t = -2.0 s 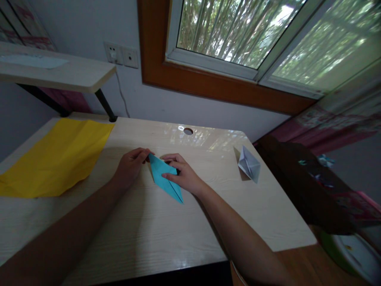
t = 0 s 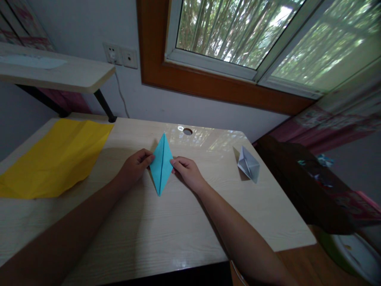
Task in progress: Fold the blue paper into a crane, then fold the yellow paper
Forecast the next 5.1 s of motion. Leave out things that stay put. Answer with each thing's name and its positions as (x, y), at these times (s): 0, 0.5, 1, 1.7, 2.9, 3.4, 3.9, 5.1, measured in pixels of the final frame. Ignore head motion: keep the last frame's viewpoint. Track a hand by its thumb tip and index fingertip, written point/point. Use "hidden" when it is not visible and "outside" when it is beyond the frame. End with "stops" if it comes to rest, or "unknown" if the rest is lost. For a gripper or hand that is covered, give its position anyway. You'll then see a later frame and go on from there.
blue origami paper: (161, 164) (161, 165) (156, 179) (157, 181) (157, 182) (157, 179) (164, 162) (166, 163)
left hand: (155, 156)/(153, 160) (156, 157)/(154, 152) (156, 158)/(152, 149) (153, 153)/(155, 155) (149, 151)/(154, 153) (152, 153)/(155, 154) (158, 159)/(158, 146) (157, 166)/(160, 148)
right hand: (171, 160)/(171, 170) (171, 161)/(173, 171) (166, 173)/(170, 180) (165, 175)/(171, 181) (165, 175)/(172, 181) (166, 173)/(172, 180) (174, 159)/(175, 168) (176, 158)/(178, 169)

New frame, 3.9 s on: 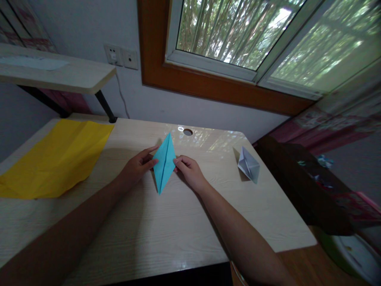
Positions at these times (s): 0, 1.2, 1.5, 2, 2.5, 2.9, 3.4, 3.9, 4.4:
left hand: (159, 160)/(159, 147) (157, 166)/(161, 148) (158, 168)/(164, 160) (157, 161)/(161, 158) (156, 159)/(159, 156) (157, 161)/(154, 148) (159, 163)/(158, 159) (154, 161)/(158, 153) (151, 164)/(157, 154)
right hand: (174, 160)/(175, 169) (176, 158)/(178, 170) (175, 160)/(178, 171) (177, 157)/(177, 163) (175, 162)/(175, 155) (172, 164)/(171, 159) (171, 165)/(169, 158) (172, 167)/(170, 165) (173, 165)/(169, 164)

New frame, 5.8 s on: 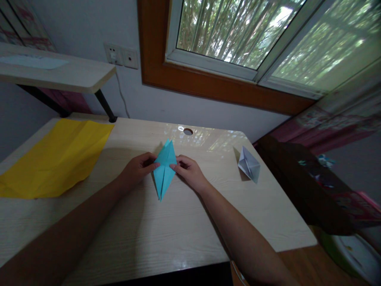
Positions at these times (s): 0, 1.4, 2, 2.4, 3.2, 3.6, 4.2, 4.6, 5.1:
blue origami paper: (164, 168) (161, 184) (161, 183) (161, 178) (159, 166) (158, 165) stops
left hand: (160, 165)/(158, 164) (154, 155)/(158, 159) (152, 153)/(157, 157) (148, 150)/(153, 146) (159, 162)/(154, 147) (157, 160)/(153, 147) (156, 160)/(157, 151) (154, 158)/(156, 152) (154, 158)/(157, 152)
right hand: (171, 166)/(170, 165) (163, 177)/(172, 181) (164, 177)/(172, 181) (167, 171)/(170, 176) (170, 167)/(166, 164) (170, 170)/(166, 165) (167, 171)/(165, 164) (173, 168)/(170, 154) (169, 169)/(165, 165)

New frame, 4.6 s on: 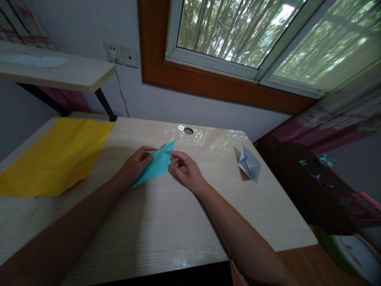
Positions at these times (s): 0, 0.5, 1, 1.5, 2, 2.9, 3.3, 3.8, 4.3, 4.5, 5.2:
blue origami paper: (157, 164) (157, 165) (158, 166) (161, 163) (166, 159) (164, 157) (164, 156) (163, 162) (159, 163) (160, 164) (164, 165)
left hand: (154, 157)/(156, 151) (154, 157)/(157, 152) (157, 159)/(159, 153) (158, 163)/(158, 151) (159, 163)/(156, 158) (162, 163)/(157, 144) (160, 160)/(157, 147) (158, 164)/(158, 160) (158, 157)/(155, 146) (158, 157)/(156, 147) (163, 172)/(165, 154)
right hand: (173, 168)/(170, 153) (169, 168)/(165, 164) (169, 170)/(165, 167) (174, 166)/(167, 166) (172, 165)/(183, 151) (178, 160)/(183, 146) (177, 161)/(178, 150) (175, 166)/(168, 165) (177, 162)/(177, 150) (173, 168)/(169, 161) (171, 167)/(170, 167)

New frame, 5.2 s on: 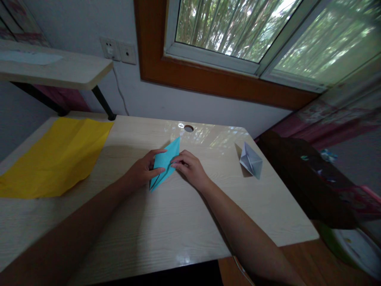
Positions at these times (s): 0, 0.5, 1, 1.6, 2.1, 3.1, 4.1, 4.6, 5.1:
blue origami paper: (165, 164) (166, 163) (168, 160) (167, 161) (165, 163) (169, 162) (169, 168) (174, 170) (174, 172)
left hand: (164, 171)/(166, 152) (163, 168)/(166, 155) (163, 169)/(163, 165) (168, 176)/(164, 160) (167, 170)/(164, 156) (165, 172)/(166, 170) (165, 174)/(169, 169) (168, 184)/(173, 180) (168, 186)/(177, 183)
right hand: (172, 165)/(171, 165) (172, 171)/(172, 165) (173, 171)/(182, 145) (173, 164)/(182, 147) (170, 163)/(172, 162) (176, 163)/(177, 161) (174, 165)/(176, 167) (176, 165)/(180, 166) (176, 166)/(179, 167)

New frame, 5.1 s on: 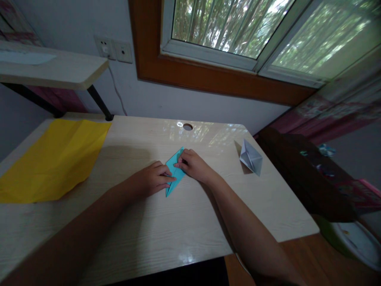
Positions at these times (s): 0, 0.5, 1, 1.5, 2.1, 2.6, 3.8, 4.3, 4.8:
blue origami paper: (174, 171) (174, 169) (172, 163) stops
left hand: (169, 186)/(177, 182) (169, 186)/(177, 183) (168, 181)/(175, 175) (168, 180)/(175, 174) (168, 179)/(175, 175) (167, 176)/(174, 169) (165, 187)/(174, 186) (164, 187)/(173, 186) (163, 179)/(168, 180)
right hand: (176, 165)/(179, 166) (175, 164)/(179, 165) (182, 151)/(186, 153) (175, 160)/(180, 159) (178, 152)/(182, 155) (174, 157)/(177, 157) (172, 148)/(178, 154) (172, 165)/(181, 162) (170, 183)/(180, 171)

